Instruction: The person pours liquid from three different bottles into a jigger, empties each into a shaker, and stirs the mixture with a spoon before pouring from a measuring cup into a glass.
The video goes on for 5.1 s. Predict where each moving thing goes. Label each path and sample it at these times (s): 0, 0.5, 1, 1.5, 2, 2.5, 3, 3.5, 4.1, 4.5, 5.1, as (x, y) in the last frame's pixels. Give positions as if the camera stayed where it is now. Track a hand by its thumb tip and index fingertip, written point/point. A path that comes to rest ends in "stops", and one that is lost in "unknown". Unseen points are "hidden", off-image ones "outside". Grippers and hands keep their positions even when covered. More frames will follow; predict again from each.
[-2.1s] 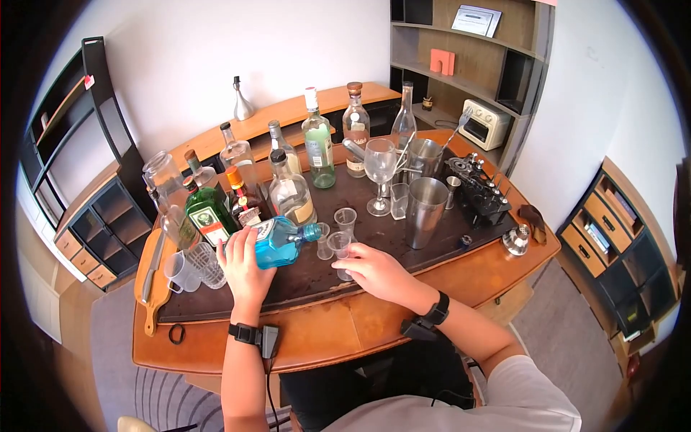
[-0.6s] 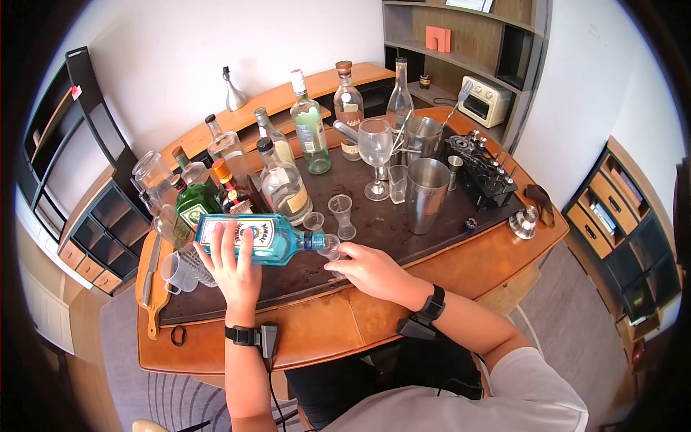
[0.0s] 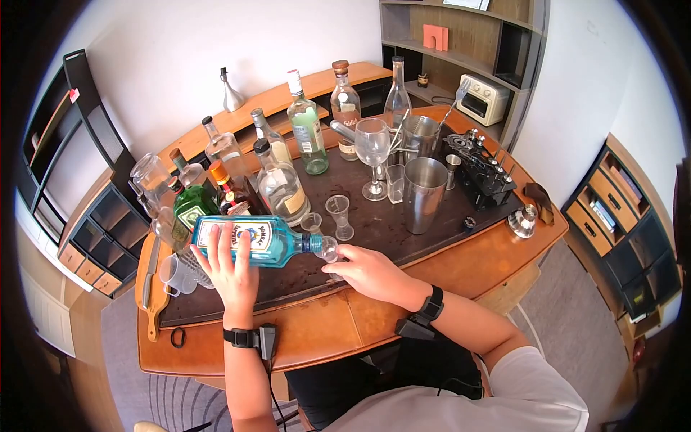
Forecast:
clear plastic jigger: (330, 259) (330, 259) (330, 258) (330, 259) (331, 257) (332, 254) (342, 244) (397, 189) (448, 144) (436, 153) (398, 181)
left hand: (241, 254)/(246, 231) (241, 251)/(245, 232) (241, 251)/(245, 231) (241, 252)/(244, 232) (252, 255)/(247, 229) (261, 257)/(244, 226) (266, 254)/(238, 228) stops
right hand: (342, 277)/(329, 270) (341, 277)/(326, 270) (341, 277)/(326, 271) (340, 277)/(327, 271) (340, 276)/(327, 270) (342, 275)/(329, 267) (352, 266)/(335, 256) (391, 201)/(384, 185) (477, 152)/(448, 141) (470, 158)/(434, 150) (422, 190)/(407, 159)

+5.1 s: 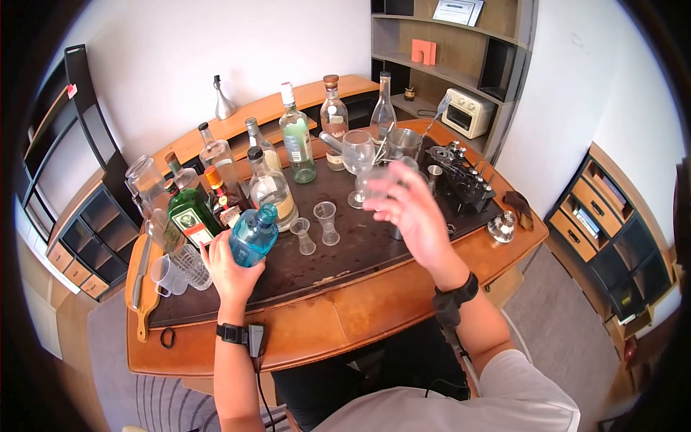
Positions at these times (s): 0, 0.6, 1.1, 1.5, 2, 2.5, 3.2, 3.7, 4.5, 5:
blue gin bottle: (253, 237) (254, 236) (255, 235) (254, 235) (250, 235) (266, 235) (265, 236) (267, 238) (260, 240) (276, 158)
clear plastic jigger: (380, 186) (354, 215) stops
dark blue bottle cap: (450, 229) (450, 229) (448, 228) (447, 228) (446, 228) (292, 226) (255, 214) (255, 225) hidden hidden
right hand: (403, 194)/(389, 167) (350, 246)/(346, 217) (404, 219)/(404, 190) (429, 213)/(428, 180) (446, 236)/(449, 219) (308, 233)/(294, 216) (263, 228)/(259, 206) (252, 222)/(271, 203) (233, 213)/(236, 206) (244, 77)/(250, 80)

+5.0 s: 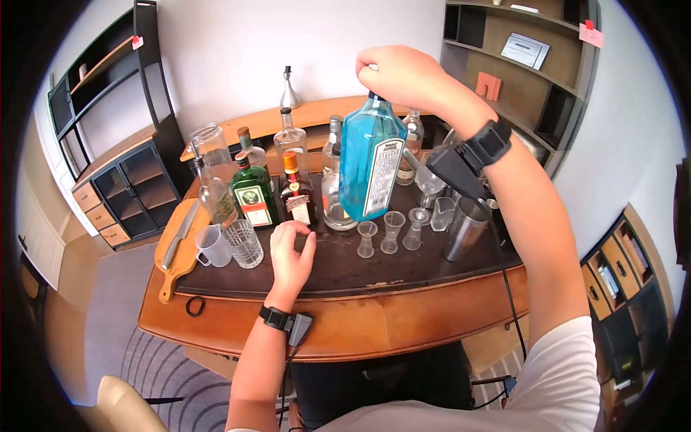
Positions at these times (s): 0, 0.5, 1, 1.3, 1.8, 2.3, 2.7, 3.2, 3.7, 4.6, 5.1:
blue gin bottle: (371, 160) (385, 180) (386, 189) (391, 186) stops
green Jägermeister bottle: (254, 194) (254, 194) (254, 194) (254, 194) (254, 194) (254, 196) (240, 162) (290, 241) (306, 248) (387, 240) (420, 246)
dark bottle cap with orange top: (241, 158) (241, 158) (241, 158) (241, 158) (241, 158) (238, 162) (206, 125) (251, 192) (288, 202) (387, 194) (428, 201)
left hand: (311, 236)/(304, 231) (309, 236)/(304, 237) (313, 237)/(308, 238) (310, 234)/(304, 236) (254, 183)/(232, 168) (251, 199)/(244, 171) (233, 167)/(219, 131) (290, 231)/(259, 207) (314, 242)/(285, 224) (401, 235)/(371, 212) (434, 242)/(408, 217)
right hand: (368, 77)/(367, 81) (378, 124)/(383, 125) (379, 136)/(391, 137) (399, 221)/(405, 227) (415, 255)/(420, 259) (420, 252)/(425, 257) (420, 252)/(424, 256) (420, 252)/(426, 257) (422, 252)/(427, 256) (437, 245)/(443, 252) (458, 240)/(459, 249)

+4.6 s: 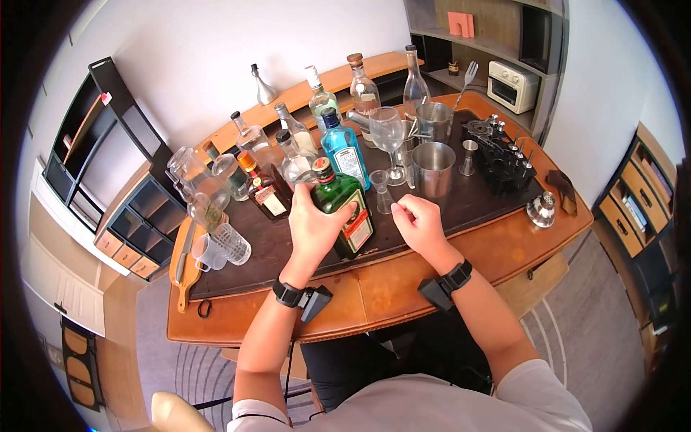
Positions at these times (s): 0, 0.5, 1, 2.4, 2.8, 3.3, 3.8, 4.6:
green Jägermeister bottle: (344, 212) (376, 211) (351, 215) (327, 215) (334, 214) (329, 221) (344, 237) (318, 245)
dark bottle cap with orange top: (322, 167) (363, 163) (331, 170) (307, 173) (316, 171) (314, 181) (328, 201) (292, 210)
left hand: (350, 205)/(315, 189) (384, 205)/(350, 184) (358, 214)/(325, 183) (326, 220)/(310, 185) (339, 226)/(325, 189) (336, 235)/(321, 198) (350, 256)/(334, 217) (327, 262)/(308, 222)
right hand: (393, 207)/(402, 213) (415, 196)/(419, 207) (411, 197)/(415, 208) (405, 200)/(411, 210) (390, 205)/(397, 214) (357, 181)/(358, 176) (384, 205)/(385, 202) (382, 207)/(383, 203)

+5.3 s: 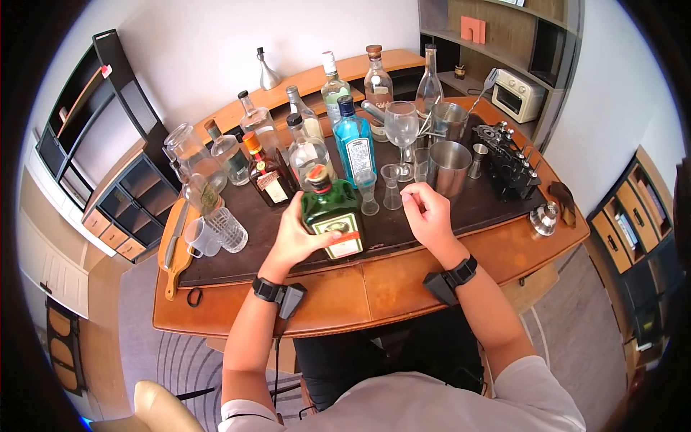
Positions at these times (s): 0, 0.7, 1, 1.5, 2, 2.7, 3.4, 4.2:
green Jägermeister bottle: (333, 217) (298, 212) (297, 215) (295, 215) (296, 215) (298, 212) (298, 205) (297, 204)
dark bottle cap with orange top: (316, 175) (276, 169) (272, 170) (264, 174) (275, 157) (293, 133) (350, 217) (406, 228)
left hand: (340, 234)/(322, 193) (303, 223)/(289, 188) (303, 223)/(288, 190) (298, 226)/(289, 189) (298, 226)/(290, 190) (304, 238)/(296, 199) (291, 220)/(274, 198) (288, 221)/(272, 196)
right hand: (403, 195)/(403, 194) (314, 190)/(319, 178) (264, 168)/(274, 161) (261, 184)/(257, 177) (262, 190)/(268, 167) (300, 150)/(297, 131) (354, 230)/(348, 212) (412, 239)/(412, 225)

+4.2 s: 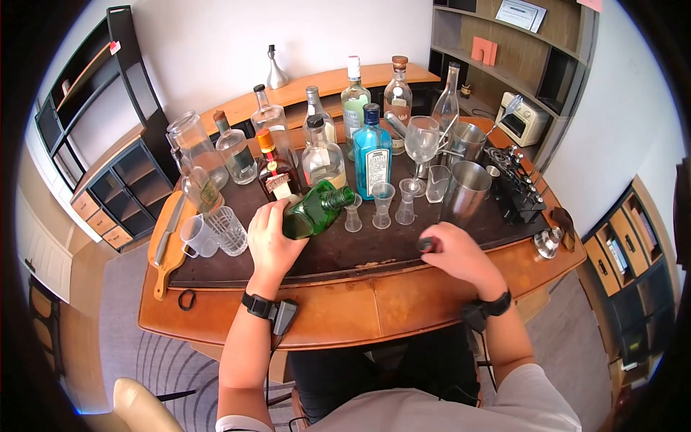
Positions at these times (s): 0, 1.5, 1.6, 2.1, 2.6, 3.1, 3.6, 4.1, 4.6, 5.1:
green Jägermeister bottle: (312, 212) (313, 212) (311, 212) (302, 210) (291, 209) stops
dark bottle cap with orange top: (425, 245) (495, 232) stops
clear plastic jigger: (382, 205) (381, 206) (371, 215) (367, 224) (366, 228) stops
left hand: (300, 228)/(287, 201) (299, 230)/(288, 203) (298, 228)/(286, 201) (287, 224)/(284, 197) (280, 226)/(284, 197) (275, 226)/(283, 196) stops
right hand: (428, 256)/(428, 242) (379, 241)/(371, 218) (378, 246)/(366, 230) (376, 251)/(364, 243) (375, 256)/(362, 247) stops

